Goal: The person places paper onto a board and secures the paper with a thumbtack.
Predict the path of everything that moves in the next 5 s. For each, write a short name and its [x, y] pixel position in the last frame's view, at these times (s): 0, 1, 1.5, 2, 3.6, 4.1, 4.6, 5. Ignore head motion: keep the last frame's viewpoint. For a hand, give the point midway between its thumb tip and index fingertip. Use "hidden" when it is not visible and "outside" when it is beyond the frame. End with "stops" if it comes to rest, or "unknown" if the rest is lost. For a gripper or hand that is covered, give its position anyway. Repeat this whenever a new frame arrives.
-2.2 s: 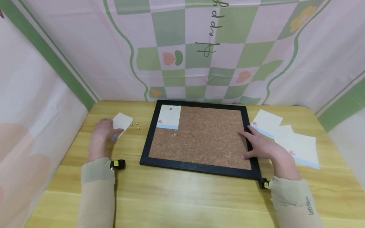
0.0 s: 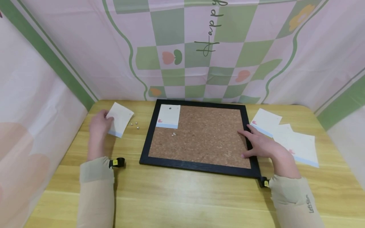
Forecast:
white note paper with blue stripe: [119, 119] [133, 108] [156, 110] [173, 111] [192, 116] stops
left hand: [118, 116] [134, 108] [157, 110] [174, 113] [192, 115] [191, 111] [193, 112] [193, 117]

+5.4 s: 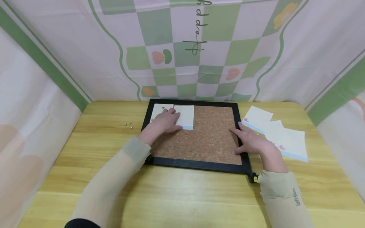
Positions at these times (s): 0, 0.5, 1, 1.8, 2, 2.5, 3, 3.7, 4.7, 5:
small metal thumbtack: [257, 134] [257, 134] [257, 134] [257, 134] [257, 134] [257, 135] [257, 135] [256, 135] [244, 122] [239, 118]

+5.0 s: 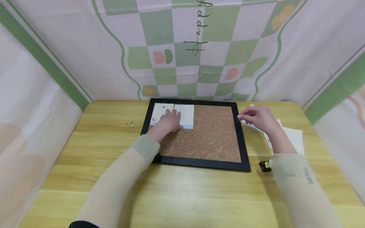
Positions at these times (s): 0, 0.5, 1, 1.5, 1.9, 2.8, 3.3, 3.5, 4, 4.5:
small metal thumbtack: [238, 117] [228, 116] [210, 114] [197, 112] [189, 112] [184, 109] stops
right hand: [246, 117] [236, 117] [218, 114] [204, 111] [196, 111] [192, 107] stops

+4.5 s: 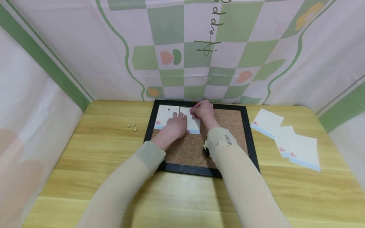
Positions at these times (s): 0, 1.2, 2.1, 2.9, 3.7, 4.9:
right hand: [199, 111] [200, 112] [215, 112] [260, 115] [285, 118] [291, 110]

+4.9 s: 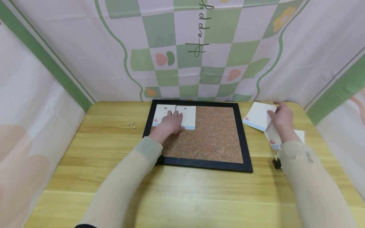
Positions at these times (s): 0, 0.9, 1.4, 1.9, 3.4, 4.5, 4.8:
white note paper with blue stripe: [259, 117] [266, 111] [260, 112] [243, 112] [212, 115] [206, 118] [206, 118]
right hand: [279, 106] [287, 101] [279, 101] [258, 102] [224, 103] [217, 108] [217, 111]

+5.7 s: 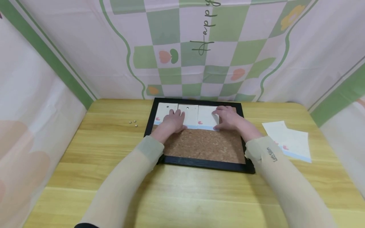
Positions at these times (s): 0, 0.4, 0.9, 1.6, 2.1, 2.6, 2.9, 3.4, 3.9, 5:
left hand: [193, 118] [193, 118] [193, 120] [177, 121] [151, 121] [146, 125] stops

